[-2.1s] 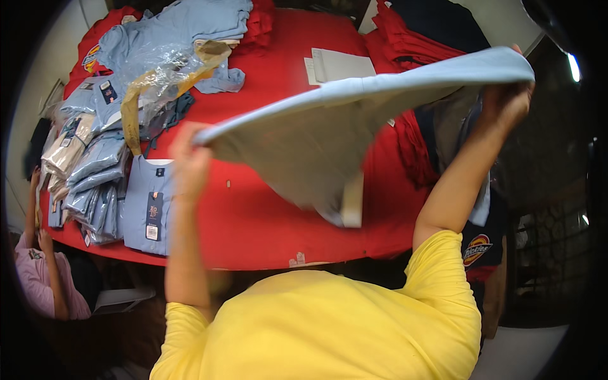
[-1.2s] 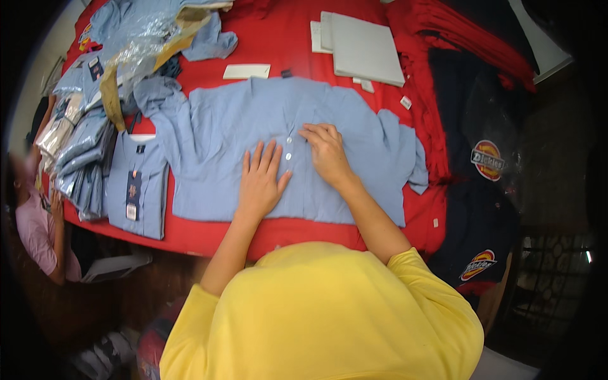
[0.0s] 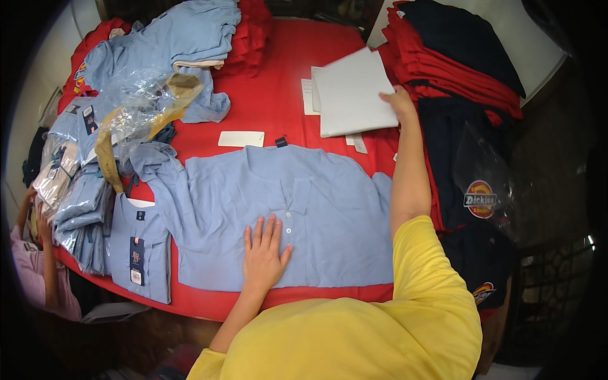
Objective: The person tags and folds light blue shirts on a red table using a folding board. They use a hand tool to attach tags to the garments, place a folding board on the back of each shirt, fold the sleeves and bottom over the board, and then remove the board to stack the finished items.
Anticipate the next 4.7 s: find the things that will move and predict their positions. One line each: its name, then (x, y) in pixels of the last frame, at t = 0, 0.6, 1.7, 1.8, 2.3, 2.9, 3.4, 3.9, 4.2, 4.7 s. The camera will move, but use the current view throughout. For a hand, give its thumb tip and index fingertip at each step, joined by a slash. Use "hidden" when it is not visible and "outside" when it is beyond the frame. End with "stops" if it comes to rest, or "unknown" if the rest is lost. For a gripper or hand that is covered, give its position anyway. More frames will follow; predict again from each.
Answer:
stack of white paper sheets: (354, 93) (275, 116) stops
black thread snips: hidden hidden (343, 107) (347, 105) (305, 214) (320, 201) (315, 214) (304, 228) (304, 227) (311, 230)
left hand: (288, 247)/(277, 223) (289, 248)/(277, 221) (283, 213)/(280, 213) (283, 212)/(280, 212) (281, 218)/(278, 217) (282, 218)/(279, 217) (293, 225)/(292, 219) (288, 219)/(284, 210) (289, 219)/(284, 210) (245, 290)/(240, 288)
right hand: (377, 92)/(383, 89) (345, 103)/(351, 101) (343, 109)/(346, 102) (348, 111)/(353, 105) (317, 221)/(317, 210) (318, 210)/(319, 204) (314, 223)/(312, 212) (305, 237)/(307, 227) (304, 235)/(306, 226) (303, 233)/(304, 222)

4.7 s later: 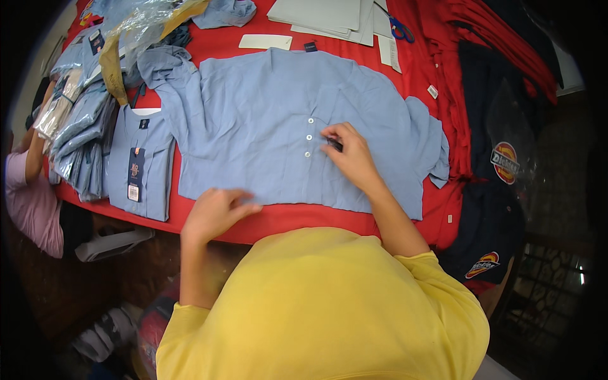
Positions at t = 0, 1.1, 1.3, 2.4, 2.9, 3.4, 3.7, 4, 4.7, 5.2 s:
light blue buttoned shirt: (300, 130) (301, 131) (302, 132) (303, 131) (320, 128) (569, 98) (389, 142) (327, 119) (336, 126) (325, 147)
black thread snips: (333, 143) (331, 146) (329, 159) (409, 112) (500, 128) hidden hidden hidden (489, 185) (429, 182)
left hand: (252, 205)/(246, 203) (297, 180)/(302, 165) (303, 163)/(305, 149) (258, 194)/(254, 190) (226, 29)/(222, 28) unknown
right hand: (325, 145)/(327, 134) (320, 154)/(327, 143) (324, 165)/(329, 159) (397, 114)/(405, 100) (497, 123)/(494, 123) unknown

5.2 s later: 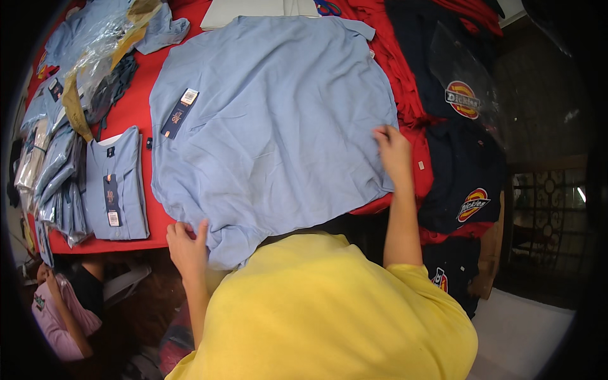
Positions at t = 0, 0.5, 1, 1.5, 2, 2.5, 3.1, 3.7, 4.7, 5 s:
light blue buttoned shirt: (275, 128) (281, 136) (270, 147) (275, 145) (279, 138) (266, 125) (259, 127) (259, 117) (248, 129) (249, 130)
black thread snips: (387, 136) (428, 154) (447, 190) (387, 169) (425, 174) (374, 83) (309, 6) (321, 8) hidden hidden
left hand: (197, 222)/(186, 230) (175, 240)/(177, 237) (175, 244)/(167, 233) (169, 214)/(163, 214) (164, 212)/(155, 203) (182, 142)/(169, 127) (167, 81)/(159, 76) (198, 45)/(196, 51) (157, 94)/(152, 98) (149, 103)/(142, 104)
right hand: (379, 136)/(379, 133) (409, 152)/(411, 156) (434, 193)/(440, 187) (379, 166)/(384, 163) (415, 174)/(417, 170) (374, 92)/(375, 81) (311, 10)/(316, 4) (317, 33)/(321, 29) (329, 29)/(335, 22) (333, 54)/(340, 43)

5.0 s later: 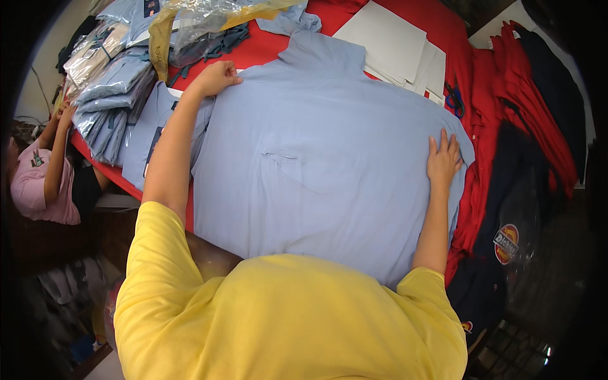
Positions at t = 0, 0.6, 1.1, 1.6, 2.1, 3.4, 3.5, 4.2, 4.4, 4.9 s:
light blue buttoned shirt: (323, 166) (350, 193) (348, 198) (354, 203) (337, 193) (337, 193) (337, 193) (337, 193) (337, 193) (332, 173)
beige folding board: hidden hidden hidden hidden hidden (229, 175) (230, 176) (227, 202) (230, 196) (237, 175)
left hand: (243, 79)/(235, 75) (233, 148)/(231, 132) (197, 206)/(188, 205) (237, 187)/(230, 166) (261, 158)/(254, 132) (200, 150)/(202, 132) (198, 150)/(200, 131) (274, 160)/(259, 132) stops
right hand: (432, 140)/(443, 131) (424, 282)/(428, 277) (412, 291)/(422, 292) (403, 257)/(410, 254) (434, 188)/(440, 180) (348, 163)/(346, 154) (343, 164)/(341, 156) (318, 160)/(324, 148) (320, 161)/(326, 145) (345, 65)/(348, 53)

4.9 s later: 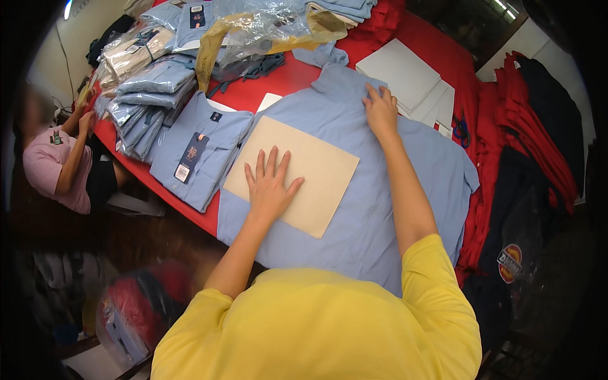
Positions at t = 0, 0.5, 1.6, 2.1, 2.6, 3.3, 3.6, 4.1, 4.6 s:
light blue buttoned shirt: (351, 195) (345, 209) (367, 235) (358, 231) (347, 232) (342, 236) (345, 234) (343, 232) (350, 204)
beige folding board: (292, 175) (278, 191) stops
left hand: (300, 180)/(286, 153) (286, 190)/(276, 162) (277, 177)/(283, 157) (278, 183)/(288, 157) (279, 181)/(291, 167) (282, 182)/(285, 162) (282, 185)/(283, 156) (284, 178)/(278, 170) (272, 155)/(266, 141)
right hand: (367, 98)/(370, 88) (321, 174)/(318, 162) (461, 268)/(467, 256) (444, 211)/(462, 209) (338, 181)/(349, 172) (396, 226)/(408, 216) (374, 264)/(371, 262) (276, 285)/(290, 290) (366, 250)/(366, 241)

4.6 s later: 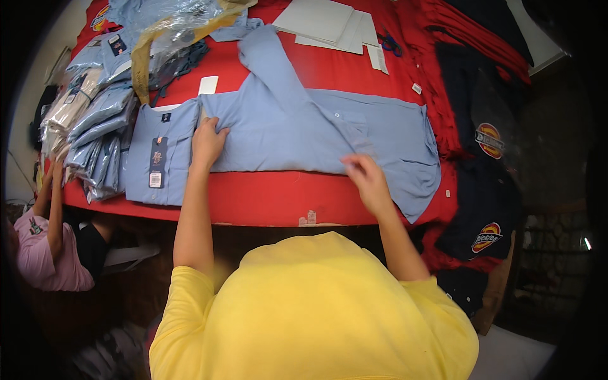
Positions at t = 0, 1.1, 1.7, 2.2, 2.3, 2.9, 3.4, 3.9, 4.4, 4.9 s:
light blue buttoned shirt: (313, 133) (320, 129) (322, 128) (316, 121) (314, 123) (302, 120) (319, 123) (314, 124) stops
left hand: (227, 129)/(217, 121) (221, 117)/(214, 114) (220, 119)/(213, 117) (222, 120)/(214, 118) (221, 121)/(214, 116) (222, 134)/(220, 115) (215, 128)/(216, 124) (219, 128)/(222, 129) (249, 197)/(239, 200) (310, 207)/(311, 179)
right hand: (349, 169)/(345, 162) (388, 130)/(396, 112) (395, 101)/(399, 105) (263, 183)/(260, 175) (240, 119)/(231, 113) (313, 63)/(310, 43) (362, 131)/(353, 130) (294, 142)/(286, 118) (291, 152)/(282, 126) (289, 150)/(281, 123)

